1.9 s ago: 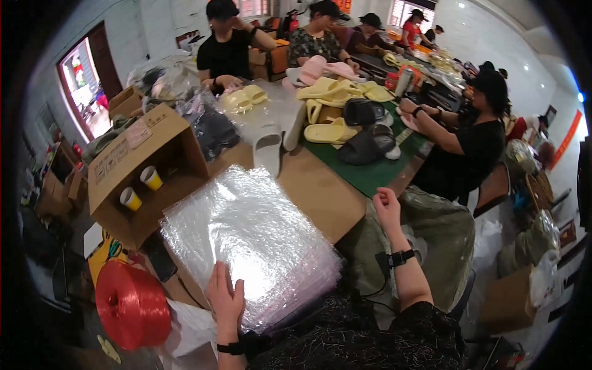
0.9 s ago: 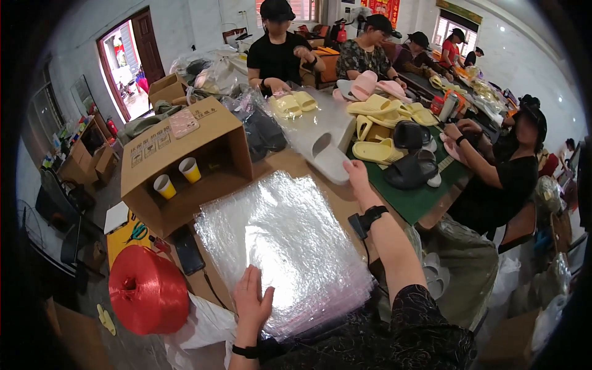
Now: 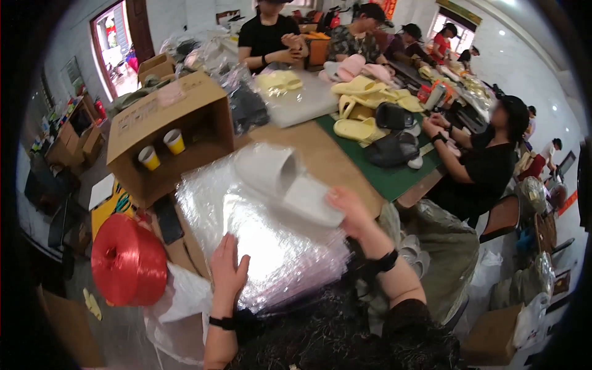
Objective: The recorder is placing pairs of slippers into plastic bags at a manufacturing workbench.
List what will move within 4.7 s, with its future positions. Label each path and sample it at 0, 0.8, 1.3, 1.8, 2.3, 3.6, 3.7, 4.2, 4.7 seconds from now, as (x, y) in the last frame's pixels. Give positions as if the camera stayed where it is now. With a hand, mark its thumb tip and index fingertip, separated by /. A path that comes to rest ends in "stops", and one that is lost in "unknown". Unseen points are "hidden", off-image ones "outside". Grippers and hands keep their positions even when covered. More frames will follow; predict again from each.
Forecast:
pair of light gray slippers: (285, 188) (285, 205) (276, 201) (280, 225) (322, 205) (290, 247) (297, 241) (330, 230) (328, 225)
clear plastic bag: (259, 227) (259, 227) (259, 227) (259, 227) (259, 227) (259, 227) (259, 227) (253, 212) (255, 212)
left hand: (247, 258)/(232, 237) (241, 261)/(230, 241) (240, 257)/(229, 239) (241, 262)/(230, 242) (239, 264)/(227, 237) (273, 282)/(266, 252) (274, 281)/(265, 251) (281, 271)/(269, 246) (280, 267)/(267, 241)
right hand: (327, 195)/(323, 195) (286, 206)/(288, 199) (284, 208)/(291, 205) (271, 225)/(280, 219) (323, 212)/(330, 214) (302, 252)/(309, 250) (308, 248)/(315, 247) (338, 236)/(344, 237) (337, 232)/(340, 228)

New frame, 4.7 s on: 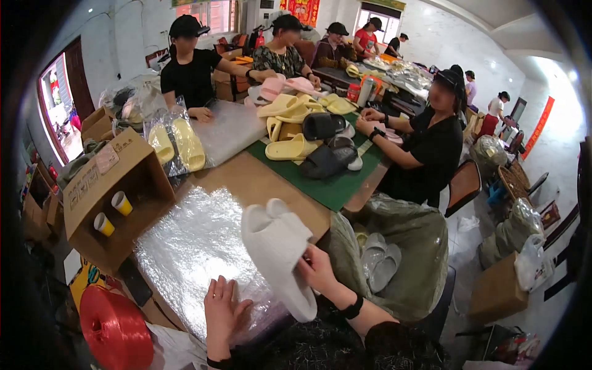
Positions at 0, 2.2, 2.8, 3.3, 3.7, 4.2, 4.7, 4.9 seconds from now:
pair of light gray slippers: (278, 254) (280, 292) (259, 284) (225, 244) (225, 248) (223, 247) (226, 246) (226, 251)
clear plastic bag: (208, 259) (200, 264) (197, 264) (208, 261) stops
left hand: (250, 303)/(230, 282) (230, 289)/(228, 282) (247, 298)/(248, 287) (243, 308)/(245, 299) (217, 303)/(198, 283) (221, 304)/(201, 286) (221, 302)/(202, 285) (226, 308)/(202, 289)
right hand: (291, 258)/(293, 254) (305, 296)/(304, 287) (263, 288)/(270, 284) (221, 241)/(227, 236) (278, 314)/(265, 303) (226, 252)/(237, 245) (217, 249)/(235, 239) (218, 250)/(232, 242)

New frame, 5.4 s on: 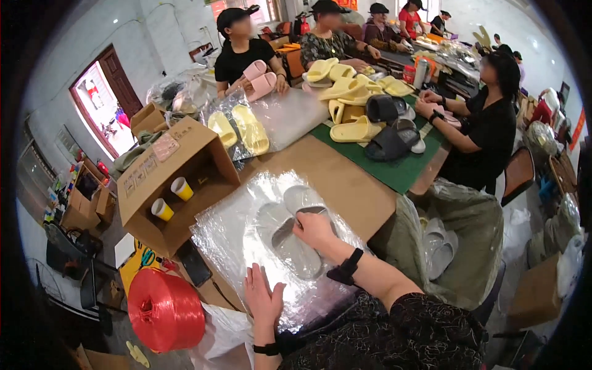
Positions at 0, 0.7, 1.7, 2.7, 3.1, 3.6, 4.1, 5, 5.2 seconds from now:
pair of light gray slippers: (296, 229) (458, 218) (424, 241) hidden hidden hidden hidden hidden hidden
pair of black slippers: (389, 129) (389, 129) (389, 129) (396, 133) (358, 164) (295, 206) (300, 221) (308, 214) (313, 219)
clear plastic bag: (282, 240) (457, 227) (423, 244) hidden hidden hidden hidden hidden hidden
right hand: (297, 225)/(302, 223) (467, 210)/(470, 214) (387, 264)/(390, 256) (392, 150)/(402, 139) (349, 165)/(360, 164) (291, 206)/(300, 203) (299, 240)/(309, 234) (317, 209)/(322, 200) (323, 209)/(330, 203)

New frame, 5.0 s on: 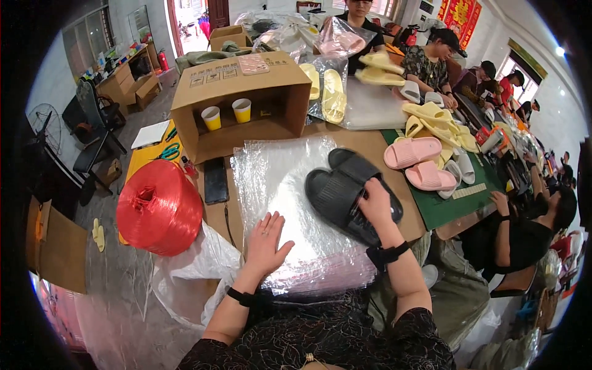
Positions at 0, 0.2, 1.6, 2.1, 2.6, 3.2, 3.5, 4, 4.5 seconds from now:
pair of black slippers: (352, 194) (356, 201) (408, 245) (397, 249) (351, 264) (343, 252) (337, 232) (329, 214) (320, 194)
left hand: (291, 243)/(280, 218) (290, 243)/(280, 217) (314, 257)/(317, 233) (313, 227)/(316, 217) (318, 228)/(314, 213) (328, 249)/(343, 233) (311, 251)/(335, 233) (323, 265)/(351, 248) (313, 273)/(329, 240)
right hand: (357, 195)/(365, 190) (365, 197)/(373, 196) (414, 249)/(415, 239) (403, 256)/(411, 243) (357, 275)/(367, 270) (343, 261)/(352, 255) (335, 240)/(344, 235) (330, 217)/(339, 216) (321, 200)/(332, 185)

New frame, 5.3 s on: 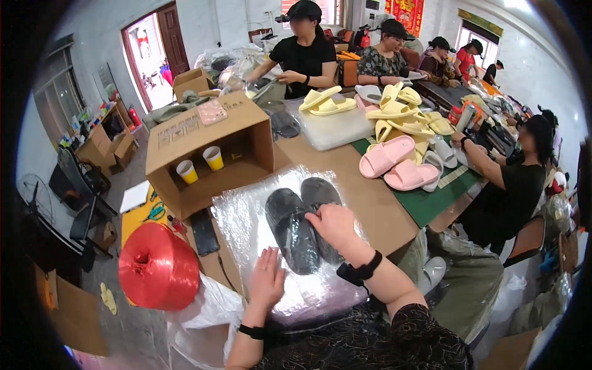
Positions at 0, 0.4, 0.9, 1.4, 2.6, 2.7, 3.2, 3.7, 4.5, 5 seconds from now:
pair of black slippers: (305, 222) (304, 223) (312, 228) (445, 246) hidden hidden hidden hidden hidden hidden
pair of pink slippers: (398, 166) (398, 166) (398, 166) (398, 166) (397, 165) (404, 167) (383, 170) (380, 187) (360, 201) (359, 202)
clear plastic bag: (291, 236) (288, 236) (293, 234) (444, 249) hidden hidden hidden hidden hidden hidden
right hand: (307, 220)/(322, 218) (298, 224)/(315, 219) (313, 225)/(320, 225) (454, 242)/(457, 245) (415, 184)/(420, 175) (410, 177)/(419, 163) (375, 176)/(390, 156) (375, 176)/(377, 170) (365, 200)/(373, 191) (361, 205)/(364, 193)

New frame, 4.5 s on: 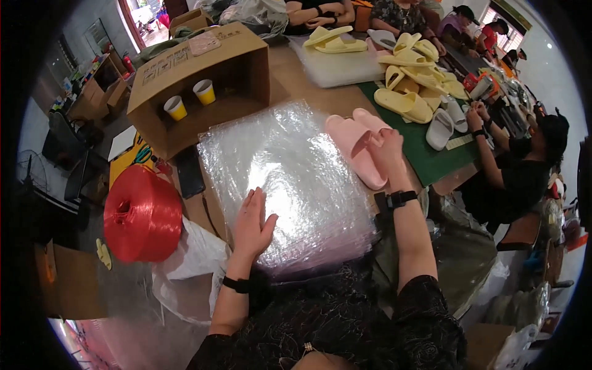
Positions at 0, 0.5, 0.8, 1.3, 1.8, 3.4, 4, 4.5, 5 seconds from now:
pair of pink slippers: (363, 145) (361, 146) (355, 140) (366, 138) (313, 180) (406, 199) (400, 203) (382, 215) (344, 239)
left hand: (275, 216)/(259, 190) (273, 216)/(258, 189) (274, 217)/(258, 190) (273, 217)/(259, 190) (271, 218)/(266, 198) (298, 221)/(296, 200) (290, 199)/(289, 195) (300, 210)/(297, 199) (297, 205)/(297, 198)
right hand: (368, 146)/(379, 137) (363, 150)/(368, 138) (358, 138)/(366, 135) (378, 139)/(385, 146) (319, 175)/(326, 178) (419, 207)/(419, 210) (411, 215)/(412, 208) (393, 227)/(398, 216) (361, 251)/(364, 240)

